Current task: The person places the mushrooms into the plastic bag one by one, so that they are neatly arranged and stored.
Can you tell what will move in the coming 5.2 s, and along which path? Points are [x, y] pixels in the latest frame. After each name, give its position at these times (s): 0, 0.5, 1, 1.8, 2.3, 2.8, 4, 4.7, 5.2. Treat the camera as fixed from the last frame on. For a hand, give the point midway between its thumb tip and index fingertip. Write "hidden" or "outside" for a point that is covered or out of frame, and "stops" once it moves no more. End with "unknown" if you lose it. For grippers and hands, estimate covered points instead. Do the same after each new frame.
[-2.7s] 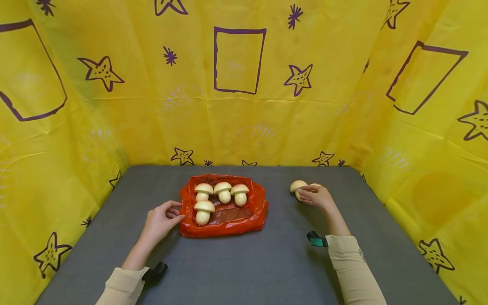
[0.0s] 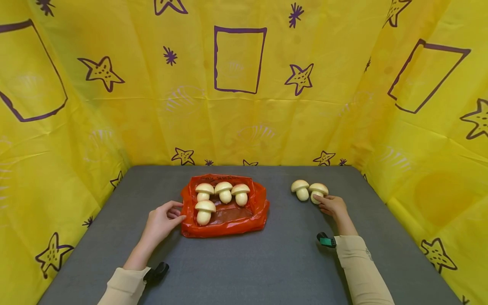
cream toy mushroom: [318, 192] [319, 194] [321, 195] [320, 193] [311, 193] [301, 191] [272, 190] [255, 189] [241, 192]
right hand: [318, 198] [319, 200] [320, 202] [318, 199] [310, 200] [300, 198] [270, 197] [252, 197] [238, 202]

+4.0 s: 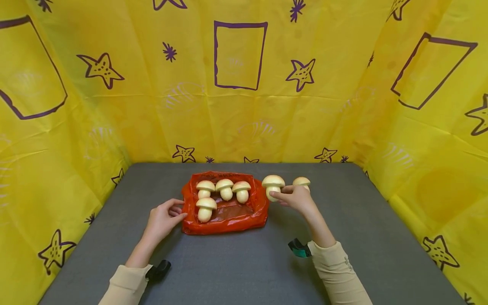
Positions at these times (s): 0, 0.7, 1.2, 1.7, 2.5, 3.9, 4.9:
cream toy mushroom: [273, 187] [256, 187] [241, 190] [229, 194] [228, 203] [227, 208] [226, 208]
right hand: [271, 195] [253, 195] [239, 200] [227, 205] [228, 214] stops

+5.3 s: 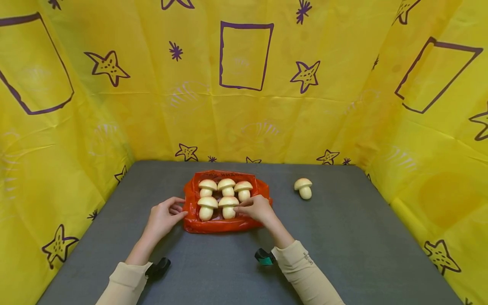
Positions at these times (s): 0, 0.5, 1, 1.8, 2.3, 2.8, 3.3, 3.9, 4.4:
right hand: [233, 211] [243, 202] [255, 196] [281, 188] [294, 185] [306, 184] [310, 187] [306, 192] [305, 193]

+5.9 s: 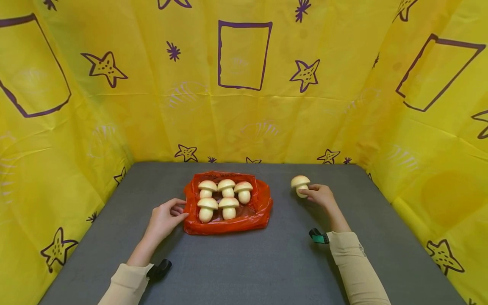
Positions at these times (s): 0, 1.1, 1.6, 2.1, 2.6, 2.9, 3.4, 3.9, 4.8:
cream toy mushroom: [300, 186] [292, 184] [286, 183] [277, 186] [264, 185] [256, 186] [249, 192] [249, 196] [249, 205]
right hand: [301, 190] [292, 189] [285, 190] [277, 192] [263, 192] [255, 193] [248, 198] [249, 204] [248, 213]

